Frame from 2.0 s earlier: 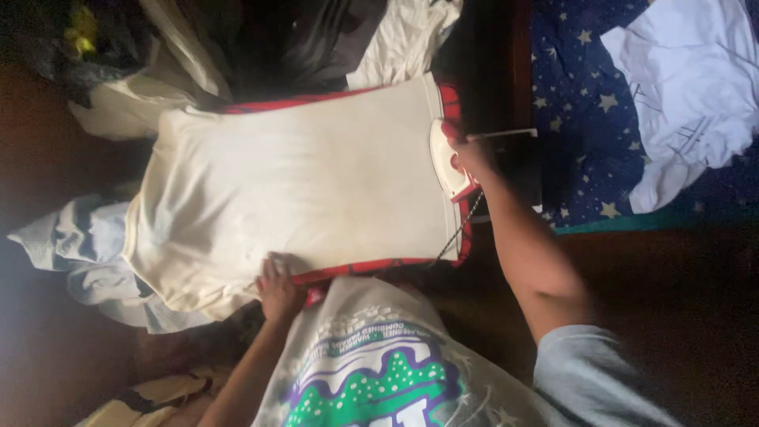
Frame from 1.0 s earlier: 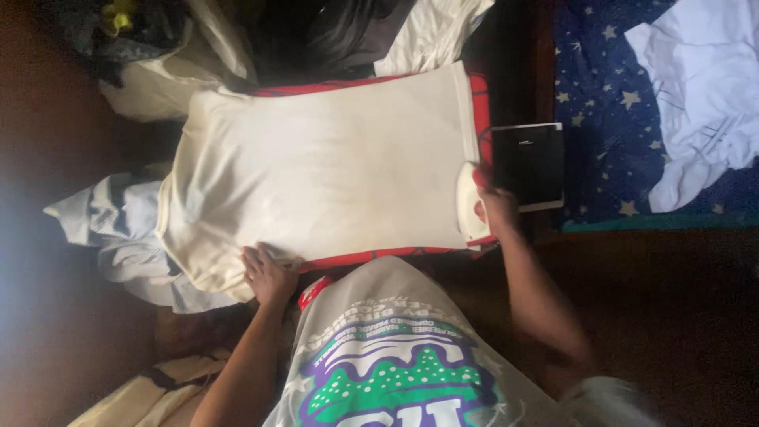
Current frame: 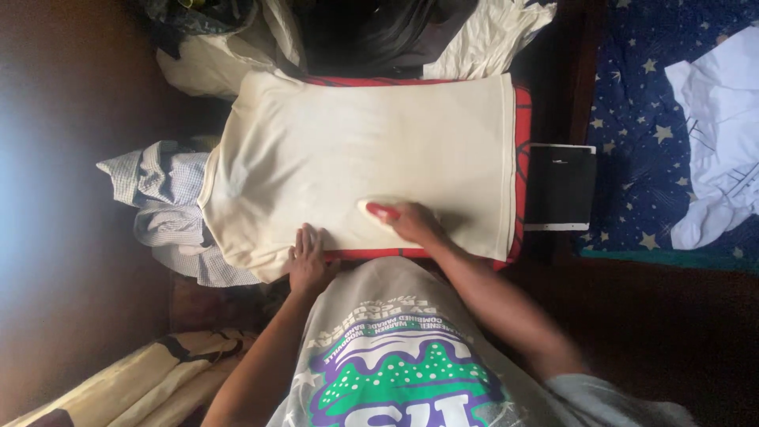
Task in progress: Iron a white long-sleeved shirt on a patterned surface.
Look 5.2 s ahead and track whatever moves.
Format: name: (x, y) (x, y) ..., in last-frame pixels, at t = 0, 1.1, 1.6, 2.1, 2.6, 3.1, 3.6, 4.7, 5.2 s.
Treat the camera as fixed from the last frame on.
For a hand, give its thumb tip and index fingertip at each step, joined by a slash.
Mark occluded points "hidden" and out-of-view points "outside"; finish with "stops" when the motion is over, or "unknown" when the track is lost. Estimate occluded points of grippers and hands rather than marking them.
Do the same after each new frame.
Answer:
white and red clothes iron: (389, 217) (386, 177) (517, 152) (512, 250) (514, 285) (550, 303) (603, 231) (561, 218) (553, 209)
left hand: (339, 262)/(319, 228) (343, 270)/(321, 232) (343, 267)/(312, 230) (336, 258)/(303, 227) (334, 257)/(302, 229) (335, 260)/(321, 242) (344, 252)/(317, 235) (346, 256)/(321, 254) (341, 242)/(325, 250)
right hand: (379, 220)/(389, 214) (372, 168)/(384, 170) (515, 122)/(516, 141) (488, 240)/(493, 242) (488, 292)/(493, 285) (517, 288)/(523, 298) (569, 245)/(571, 236) (522, 225)/(525, 224) (491, 235)/(495, 237)

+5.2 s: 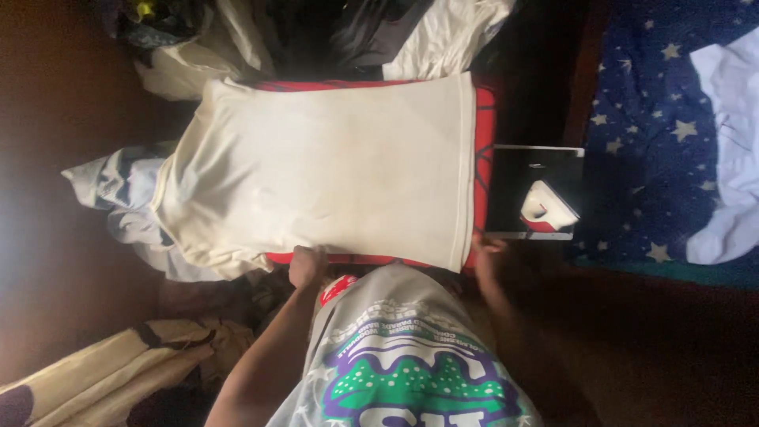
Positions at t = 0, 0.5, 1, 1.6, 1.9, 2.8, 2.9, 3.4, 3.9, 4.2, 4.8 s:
cream white shirt: (320, 173) (314, 174) (312, 172) (345, 165) (395, 171) (384, 168) (385, 171) (374, 178) (358, 171) (332, 170) (319, 164)
left hand: (322, 245)/(309, 252) (445, 276)/(433, 238) (433, 246)/(431, 236) (462, 289)/(468, 254) (498, 311)/(495, 283) (495, 278)/(494, 266) (499, 282)/(502, 262) (378, 225)/(380, 208) (266, 239)/(262, 250) (243, 240)/(250, 242) (242, 262)/(241, 266)
right hand: (485, 234)/(490, 236) (449, 251)/(454, 248) (457, 155)/(450, 159) (494, 67)/(499, 60) (559, 84)/(567, 77) (530, 108)/(535, 104) (529, 112)/(532, 104) (497, 153)/(511, 143) (319, 133)/(320, 118) (254, 109)/(235, 104) (231, 90)/(231, 89)

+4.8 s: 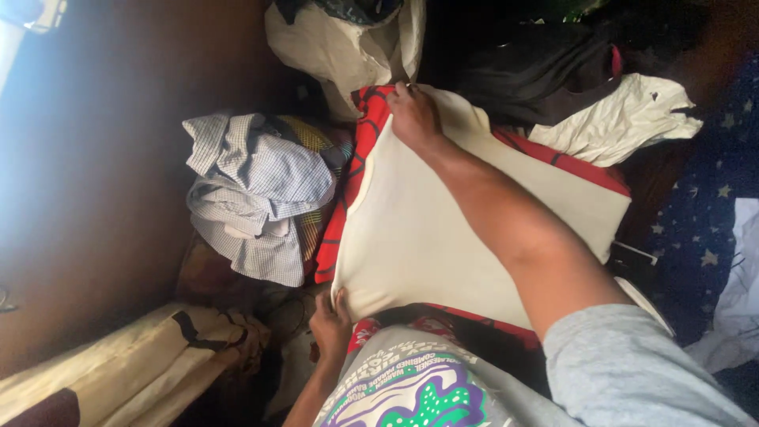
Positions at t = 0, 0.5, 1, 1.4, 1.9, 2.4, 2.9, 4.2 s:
cream white shirt: (468, 223) (476, 231) (473, 233) (456, 228) (465, 236) (479, 244) (469, 226) (452, 212)
left hand: (341, 292)/(334, 293) (343, 288)/(332, 289) (347, 263)/(328, 265) (336, 257)/(317, 258) (330, 263)/(312, 263) (345, 262)/(327, 252) (395, 107)/(381, 96) (418, 46)/(423, 47)
right hand: (397, 107)/(395, 106) (425, 252)/(429, 235) (539, 318)/(554, 315) (537, 325)/(534, 327) (560, 326)/(564, 327) (571, 310)/(588, 311) (453, 136)/(481, 114) (611, 228)/(609, 225)

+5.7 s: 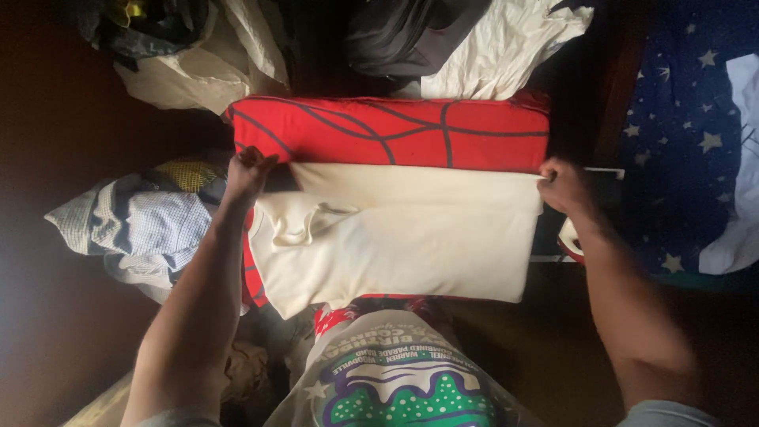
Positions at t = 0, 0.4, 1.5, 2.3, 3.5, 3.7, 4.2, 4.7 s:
cream white shirt: (397, 234) (390, 217) (406, 207) stops
left hand: (276, 158)/(269, 163) (240, 113)/(225, 128) (262, 127)/(250, 122) (276, 222)/(267, 229) (275, 224)/(278, 215) (290, 227)/(278, 212) (277, 224)/(281, 217) (273, 223)/(277, 215)
right hand: (539, 183)/(544, 175) (546, 166)/(549, 160) (562, 152)/(570, 137) (317, 194)/(317, 190) (329, 208)/(325, 201) (332, 212)/(333, 208) (332, 211)/(326, 199) (338, 197)/(341, 186)

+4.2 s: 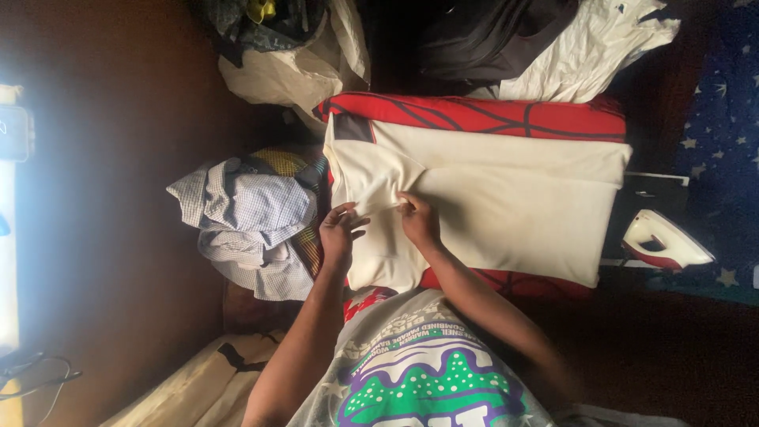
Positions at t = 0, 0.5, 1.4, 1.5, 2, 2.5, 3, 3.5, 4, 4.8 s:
cream white shirt: (474, 204) (471, 205) (456, 207) (457, 212) (459, 201) (450, 202) (444, 202) (452, 199) (448, 188) (466, 177)
left hand: (351, 211)/(355, 205) (349, 210)/(352, 203) (336, 145)/(320, 147) (335, 146)/(317, 144) (322, 210)/(318, 205) (313, 235)/(301, 241) (346, 275)/(345, 283) (324, 281)/(338, 280) (324, 194)/(323, 189) (318, 215)/(312, 217)
right hand: (402, 203)/(398, 192) (410, 190)/(413, 181) (457, 224)/(457, 218) (467, 233)/(468, 229) (585, 275)/(589, 272) (575, 276)/(572, 275) (576, 280)/(578, 276) (593, 278)/(592, 273) (612, 236)/(605, 238) (584, 231)/(574, 225)

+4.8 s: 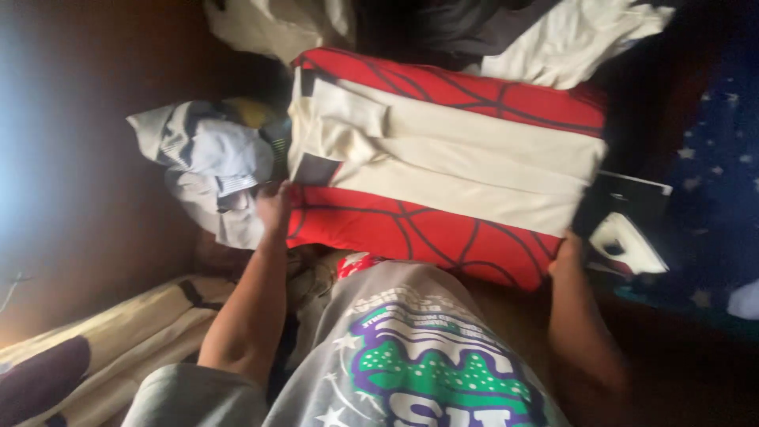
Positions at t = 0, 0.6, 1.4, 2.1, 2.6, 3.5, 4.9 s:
cream white shirt: (442, 157) (432, 159) (433, 150) (429, 147) (415, 147) (423, 156) (436, 163)
left hand: (287, 181)/(283, 183) (280, 183)/(277, 192) (317, 130)/(310, 132) (309, 154)/(305, 155) (306, 148)/(293, 143) (288, 174)/(289, 183) (371, 190)/(326, 165)
right hand: (563, 225)/(555, 219) (587, 231)/(591, 230) (356, 156)/(355, 167) (372, 168)/(379, 180) (369, 172)/(371, 182) (556, 216)/(553, 221) (529, 219)/(564, 216)

